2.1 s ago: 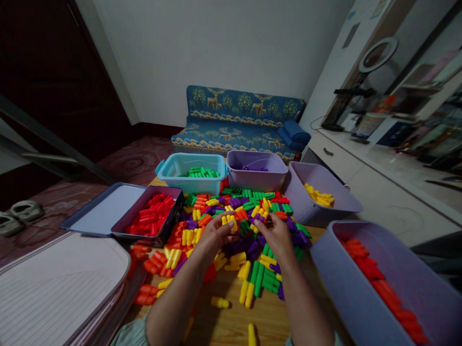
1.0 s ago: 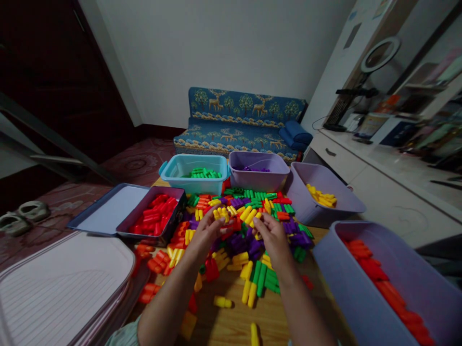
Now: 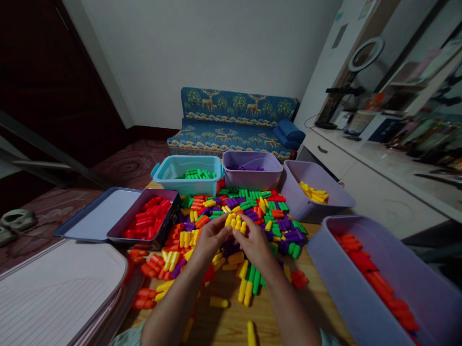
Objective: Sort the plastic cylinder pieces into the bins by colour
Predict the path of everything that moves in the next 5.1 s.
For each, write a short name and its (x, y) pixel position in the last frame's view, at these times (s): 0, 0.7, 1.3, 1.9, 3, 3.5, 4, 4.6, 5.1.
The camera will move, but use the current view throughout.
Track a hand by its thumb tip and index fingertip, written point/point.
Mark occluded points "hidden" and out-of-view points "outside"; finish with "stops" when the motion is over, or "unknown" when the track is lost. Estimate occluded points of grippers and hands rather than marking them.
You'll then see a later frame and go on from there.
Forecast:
bunch of purple plastic cylinder pieces: hidden hidden hidden (231, 246) (234, 225) (237, 223) (238, 226) (240, 223) (241, 223)
left hand: (235, 227)/(233, 214) (228, 219)/(227, 212) (206, 239)/(212, 234) (221, 255)/(229, 239) (235, 239)/(232, 226) (234, 233)/(231, 226) (221, 230)/(222, 219) (199, 237)/(204, 219) (194, 238)/(202, 223)
right hand: (236, 229)/(235, 216) (305, 173)/(301, 175) (253, 243)/(247, 234) (245, 249)/(240, 239) (229, 228)/(234, 217) (238, 218)/(241, 219) stops

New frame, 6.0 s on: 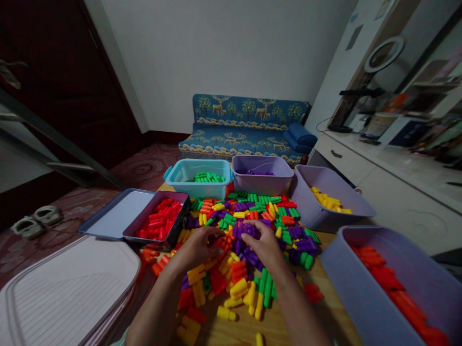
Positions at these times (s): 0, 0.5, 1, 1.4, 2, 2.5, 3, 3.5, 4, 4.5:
bunch of purple plastic cylinder pieces: (246, 231) (244, 226) (245, 225) (243, 228) (248, 207) hidden hidden hidden hidden hidden
bunch of green plastic cylinder pieces: hidden hidden hidden hidden hidden hidden hidden (238, 230) (240, 219) (236, 220)
left hand: (222, 249)/(225, 236) (224, 224)/(224, 215) (229, 225)/(230, 212) (228, 223)/(230, 219) (250, 203)/(248, 198) (253, 194)/(252, 193) (226, 225)/(235, 213) (226, 231)/(231, 218) (235, 218)/(231, 218) (241, 220)/(241, 216)
right hand: (243, 235)/(243, 224) (242, 228)/(241, 225) (243, 228)/(243, 225) (247, 228)/(246, 222) (244, 209)/(247, 198) (262, 201)/(263, 197) (256, 237)/(252, 221) (256, 238)/(251, 229) (250, 221)/(251, 215) (241, 227)/(240, 216)

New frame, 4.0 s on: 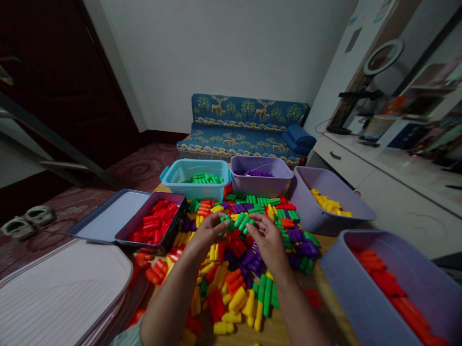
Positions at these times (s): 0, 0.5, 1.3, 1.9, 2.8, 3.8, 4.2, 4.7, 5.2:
bunch of green plastic cylinder pieces: (238, 222) (234, 223) (206, 175) hidden hidden hidden hidden hidden hidden
left hand: (232, 221)/(228, 221) (239, 224)/(239, 219) (209, 165)/(206, 158) (218, 222)/(227, 211) (220, 222)/(221, 220) (223, 219)/(222, 218) (221, 214)/(222, 213) (227, 225)/(231, 218) (227, 214)/(226, 210)
right hand: (248, 225)/(249, 217) (239, 231)/(238, 219) unknown

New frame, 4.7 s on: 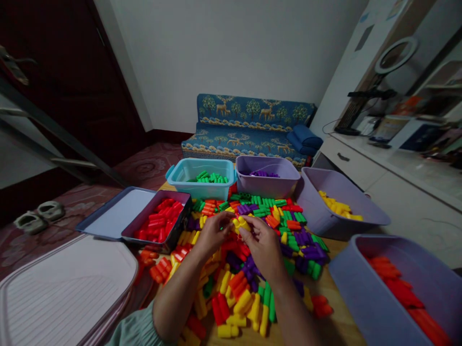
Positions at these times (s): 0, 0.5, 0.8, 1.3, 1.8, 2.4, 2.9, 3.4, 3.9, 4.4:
bunch of yellow plastic cylinder pieces: (240, 225) (240, 220) (242, 221) (260, 221) (263, 233) (246, 223) (272, 220) hidden hidden hidden
left hand: (233, 225)/(236, 219) (234, 214)/(232, 210) (236, 221)/(234, 217) (248, 238)/(250, 229) (241, 256)/(259, 248) (242, 222)/(241, 214) (273, 220)/(270, 209) (313, 179)/(307, 174) (214, 217)/(215, 204) (211, 222)/(214, 215)
right hand: (242, 227)/(239, 218) (245, 228)/(245, 225) (246, 226)/(246, 222) (263, 221)/(263, 217) (263, 235)/(261, 230) (249, 227)/(251, 224) (266, 221)/(267, 211) unknown

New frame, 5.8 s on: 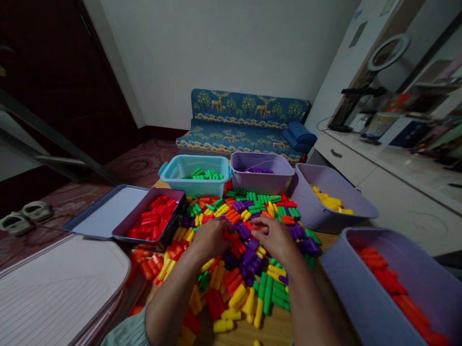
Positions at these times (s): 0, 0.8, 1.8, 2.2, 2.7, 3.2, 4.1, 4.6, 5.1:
red plastic cylinder pieces: hidden (244, 226) (242, 212) (238, 215) (165, 202) hidden hidden hidden hidden
orange plastic cylinder piece: hidden hidden (221, 226) (228, 231) (237, 238) (237, 238) hidden hidden hidden
bunch of orange plastic cylinder pieces: hidden hidden hidden hidden hidden hidden (237, 222) (240, 218) (247, 212)
left hand: (226, 241)/(230, 235) (220, 211)/(221, 218) (214, 202)/(233, 200) (243, 222)/(244, 215) (168, 201)/(164, 202) (201, 200)/(203, 196) (233, 225)/(229, 231) (237, 217)/(233, 226) (235, 214)/(232, 218)
right hand: (255, 232)/(250, 224) (235, 232)/(238, 225) (243, 217)/(245, 207) (240, 219)/(240, 210) (249, 214)/(251, 206) (249, 216)/(248, 212) (242, 227)/(239, 217) (236, 223)/(237, 213) (247, 212)/(246, 208)

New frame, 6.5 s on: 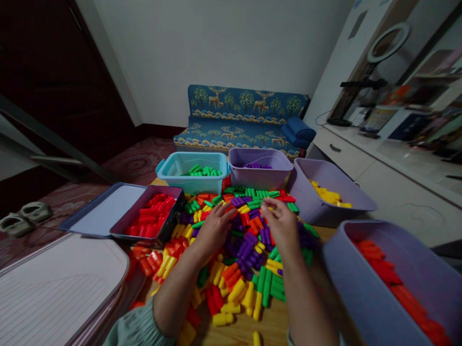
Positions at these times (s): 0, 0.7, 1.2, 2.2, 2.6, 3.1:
left hand: (227, 223)/(238, 211) (231, 214)/(231, 210) (233, 211)/(236, 210) (228, 209)/(227, 203) (234, 218)/(238, 212) (230, 211)/(230, 206)
right hand: (269, 207)/(268, 201) (245, 218)/(250, 217) (239, 218)/(243, 206) (248, 208)/(248, 203) (237, 218)/(237, 210) (238, 215)/(237, 218)

